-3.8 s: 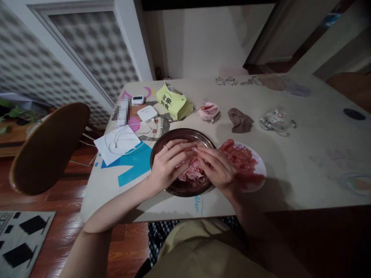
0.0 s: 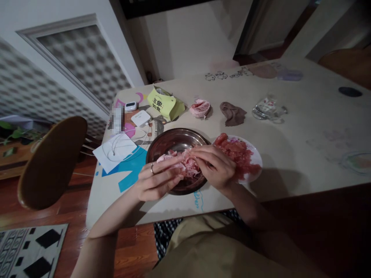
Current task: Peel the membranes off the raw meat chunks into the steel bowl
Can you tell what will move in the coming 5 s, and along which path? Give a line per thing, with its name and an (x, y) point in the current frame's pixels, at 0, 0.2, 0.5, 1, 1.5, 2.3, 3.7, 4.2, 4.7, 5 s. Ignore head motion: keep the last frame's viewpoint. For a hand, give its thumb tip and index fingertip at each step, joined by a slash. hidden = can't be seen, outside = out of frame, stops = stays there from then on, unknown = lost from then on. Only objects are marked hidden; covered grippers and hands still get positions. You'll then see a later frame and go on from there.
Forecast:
raw meat chunk: (187, 155) (185, 152) (184, 151) (211, 155) (243, 155) (244, 153) (245, 153) stops
left hand: (172, 179)/(178, 177) (170, 172)/(177, 167) (177, 159)/(183, 156) (204, 166)/(216, 160) (233, 160)/(243, 153) (238, 161)/(248, 146) (250, 160)/(250, 144) (248, 158)/(251, 149) (249, 160)/(250, 151) (250, 157)/(247, 145)
right hand: (195, 156)/(190, 154) (197, 154)/(185, 152) (191, 155)/(184, 150) (213, 165)/(216, 154) (250, 163)/(254, 154) (247, 162)/(243, 156) (252, 157)/(250, 151) (255, 156)/(252, 153) (258, 153)/(254, 152) (259, 155)/(255, 152)

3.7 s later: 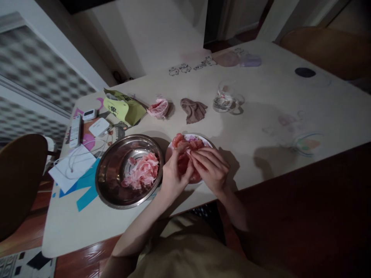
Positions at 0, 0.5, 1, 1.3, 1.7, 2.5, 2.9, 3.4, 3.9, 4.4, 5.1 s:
raw meat chunk: (187, 154) (189, 155) (190, 156) (188, 156) (190, 157) (190, 157) (192, 160) (185, 158) (188, 158) (192, 160) (195, 162)
left hand: (192, 161)/(190, 145) (191, 159)/(192, 150) (192, 161)/(192, 151) (192, 158)/(189, 146) (189, 164)/(188, 152) (186, 164)/(186, 155) (186, 166)/(186, 159) (187, 165)/(177, 153) (183, 167)/(176, 155) (187, 168)/(188, 158) (187, 164)/(189, 163)
right hand: (194, 157)/(188, 152) (196, 156)/(191, 154) (198, 153)/(193, 153) (197, 155)/(191, 153) (196, 161)/(191, 156) (194, 166)/(187, 162) (199, 163)/(193, 159) (195, 164)/(189, 160) (197, 163)/(190, 161) (197, 167)/(194, 162) (201, 161)/(198, 159)

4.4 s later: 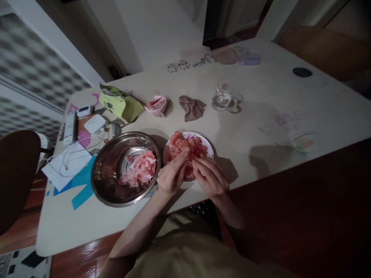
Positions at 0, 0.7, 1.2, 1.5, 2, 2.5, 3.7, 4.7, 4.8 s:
raw meat chunk: (190, 158) (193, 160) (200, 158) (207, 156) (196, 157) (135, 166) hidden hidden hidden
left hand: (185, 166)/(186, 156) (185, 162)/(187, 160) (186, 161)/(187, 158) (183, 165)/(189, 155) (156, 164)/(162, 156) (121, 163)/(126, 167) (120, 174)/(114, 161) (119, 176)/(110, 163) (119, 176)/(108, 163)
right hand: (195, 165)/(192, 160) (199, 159)/(196, 157) (205, 155)/(204, 153) (210, 154)/(209, 151) (199, 155)/(195, 155) (138, 163)/(132, 165) (124, 173)/(103, 173) (121, 176)/(102, 175) (122, 175)/(101, 174)

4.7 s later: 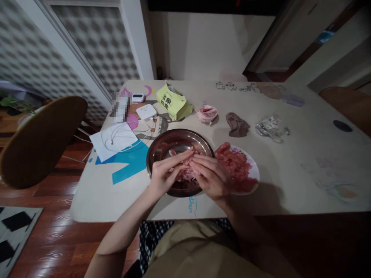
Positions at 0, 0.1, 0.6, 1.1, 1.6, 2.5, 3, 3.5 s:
raw meat chunk: (191, 157) (193, 156) (195, 157) (195, 157) (196, 158) (190, 158) (187, 161) (177, 152)
left hand: (187, 167)/(193, 153) (188, 168)/(193, 152) (189, 170)/(195, 158) (189, 169)/(194, 156) (188, 169)/(195, 158) (188, 167)/(187, 157) (186, 165)/(186, 159) (181, 157)/(175, 142)
right hand: (195, 169)/(190, 162) (195, 168)/(191, 161) (196, 173)/(191, 165) (197, 168)/(194, 160) (199, 170)/(194, 162) (196, 166)/(197, 157) (202, 162)/(199, 157) (198, 157)/(190, 151)

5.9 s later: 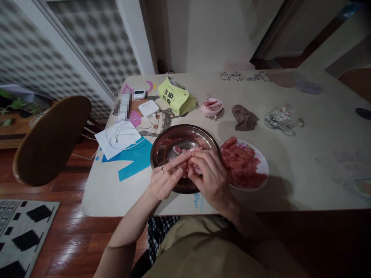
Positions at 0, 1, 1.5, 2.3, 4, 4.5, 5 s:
raw meat chunk: (190, 160) (190, 157) (186, 158) (186, 154) (191, 166) (192, 167) (194, 168)
left hand: (178, 171)/(185, 156) (181, 163)/(188, 154) (186, 164)/(185, 155) (180, 160)/(182, 160) (183, 187)/(192, 189) (183, 185)/(192, 183) (185, 181)/(194, 177)
right hand: (192, 163)/(186, 164) (197, 163)/(189, 159) (195, 165)/(190, 164) (197, 160)/(194, 160) (192, 173)/(187, 175) (191, 173)/(189, 175) (197, 177)/(195, 177)

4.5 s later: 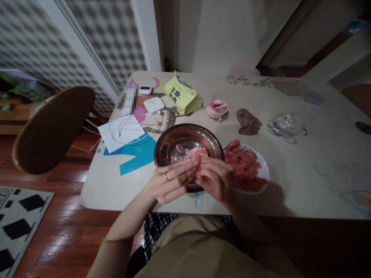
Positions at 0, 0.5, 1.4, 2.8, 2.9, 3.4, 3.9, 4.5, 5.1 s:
raw meat chunk: (197, 166) (199, 166) (200, 165) (195, 165) (198, 166) (189, 159) (191, 159) (195, 163) (192, 163)
left hand: (186, 183)/(196, 182) (190, 179)/(199, 175) (192, 179)/(202, 177) (195, 170)/(198, 161) (196, 171)/(199, 162) (194, 163)/(189, 151) (195, 163)/(190, 153) (195, 167)/(194, 159) (196, 169)/(192, 158)
right hand: (195, 172)/(194, 173) (202, 175)/(200, 176) (203, 171)/(200, 175) (206, 171)/(200, 176) (207, 171)/(203, 175) (210, 161)/(209, 161) (203, 162)/(202, 160) (204, 164)/(199, 165) (204, 168)/(201, 167)

